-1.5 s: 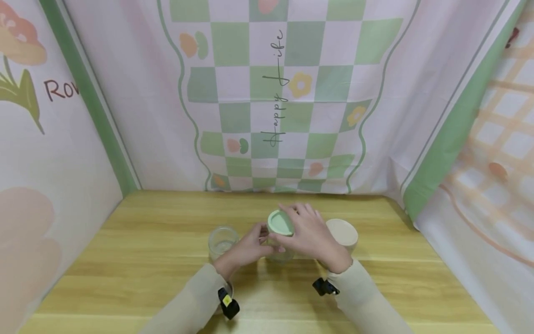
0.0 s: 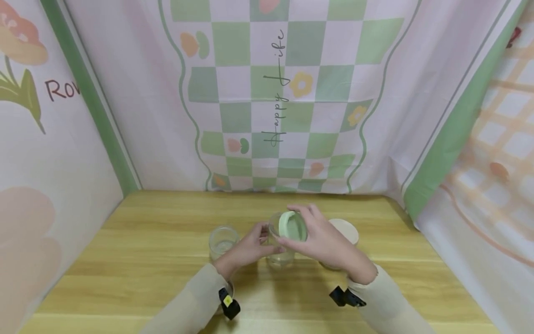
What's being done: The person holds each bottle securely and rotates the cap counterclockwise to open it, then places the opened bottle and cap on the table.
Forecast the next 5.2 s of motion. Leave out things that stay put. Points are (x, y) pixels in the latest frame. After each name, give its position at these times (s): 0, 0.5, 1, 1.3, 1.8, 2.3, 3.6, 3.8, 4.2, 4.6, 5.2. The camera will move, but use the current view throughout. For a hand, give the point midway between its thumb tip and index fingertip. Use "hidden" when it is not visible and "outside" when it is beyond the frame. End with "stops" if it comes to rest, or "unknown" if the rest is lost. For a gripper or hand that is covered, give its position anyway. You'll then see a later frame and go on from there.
green jar lid: (292, 227) (295, 238) (294, 257) (293, 274) (285, 287) (285, 291) (292, 292) stops
left hand: (290, 234) (290, 235) (290, 235) (290, 235) (289, 235) (289, 235) (288, 227) (288, 223) (293, 217) (310, 216) (339, 229)
right hand: (294, 224) (300, 235) (300, 251) (300, 268) (297, 284) (295, 288) (303, 270) (307, 262) (314, 250) (329, 236) (348, 228)

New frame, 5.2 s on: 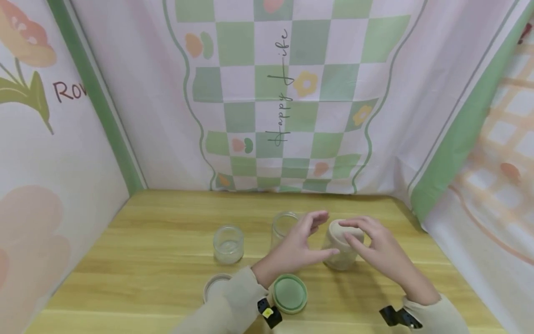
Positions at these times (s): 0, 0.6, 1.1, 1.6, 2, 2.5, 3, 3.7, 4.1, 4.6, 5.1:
left hand: (343, 230) (348, 245) (346, 244) (352, 242) stops

